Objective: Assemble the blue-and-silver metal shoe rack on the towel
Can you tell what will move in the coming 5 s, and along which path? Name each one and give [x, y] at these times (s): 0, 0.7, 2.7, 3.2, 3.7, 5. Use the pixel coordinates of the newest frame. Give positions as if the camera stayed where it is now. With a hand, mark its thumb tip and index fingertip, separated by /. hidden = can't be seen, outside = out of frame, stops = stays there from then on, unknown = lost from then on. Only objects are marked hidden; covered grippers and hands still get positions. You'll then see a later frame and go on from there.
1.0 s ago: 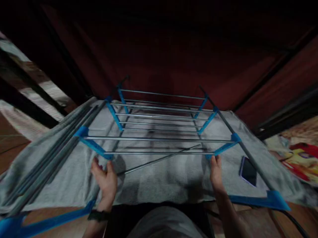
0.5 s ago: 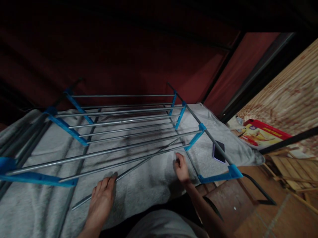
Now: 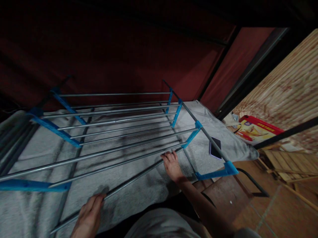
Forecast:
blue-and-silver shoe rack: [129, 138] [129, 138] [138, 137] [136, 137] stops
silver metal rod: [127, 182] [128, 176] [140, 167] [140, 166] [139, 168] [142, 165]
left hand: [100, 204]/[107, 197] [102, 196]/[110, 188] [123, 176]/[121, 178] [124, 175]/[121, 177] [123, 176]/[121, 175] outside
right hand: [165, 162]/[160, 156] [166, 159]/[160, 155] [183, 154]/[186, 149] unknown

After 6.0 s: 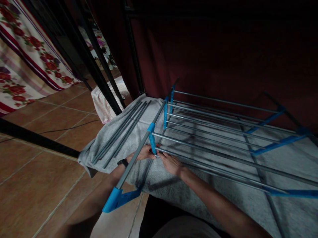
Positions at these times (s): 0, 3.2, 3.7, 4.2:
left hand: [156, 158]/[160, 152] [156, 154]/[152, 154] unknown
right hand: [164, 159]/[157, 153] [273, 193]/[277, 190] unknown

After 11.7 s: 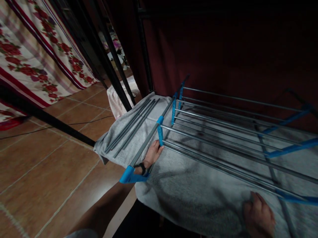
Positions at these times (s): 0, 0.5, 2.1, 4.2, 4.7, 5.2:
left hand: [163, 146]/[163, 147] [163, 146]/[163, 147] [158, 143]/[159, 139] unknown
right hand: [248, 203]/[252, 192] [250, 206]/[253, 195] [243, 214]/[237, 205] unknown

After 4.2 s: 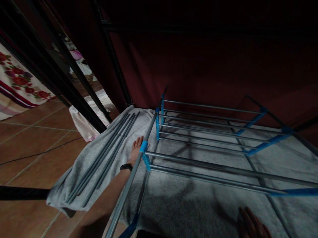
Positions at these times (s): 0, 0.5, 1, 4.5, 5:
silver metal rod: [114, 155] [114, 153] hidden [230, 209] [227, 201]

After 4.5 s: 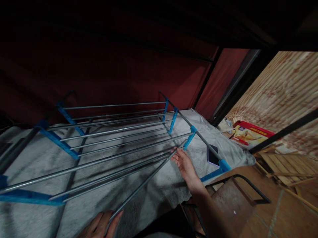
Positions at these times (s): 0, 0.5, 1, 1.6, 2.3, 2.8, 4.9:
silver metal rod: [139, 187] [137, 182] [131, 179] [129, 177] [127, 173] [132, 168] [132, 166]
right hand: [177, 150]/[177, 151] [177, 149]/[176, 149] [177, 148]/[177, 148] [172, 163]/[170, 161] [107, 198]/[88, 192] [35, 212]/[39, 200] [56, 195]/[55, 197]

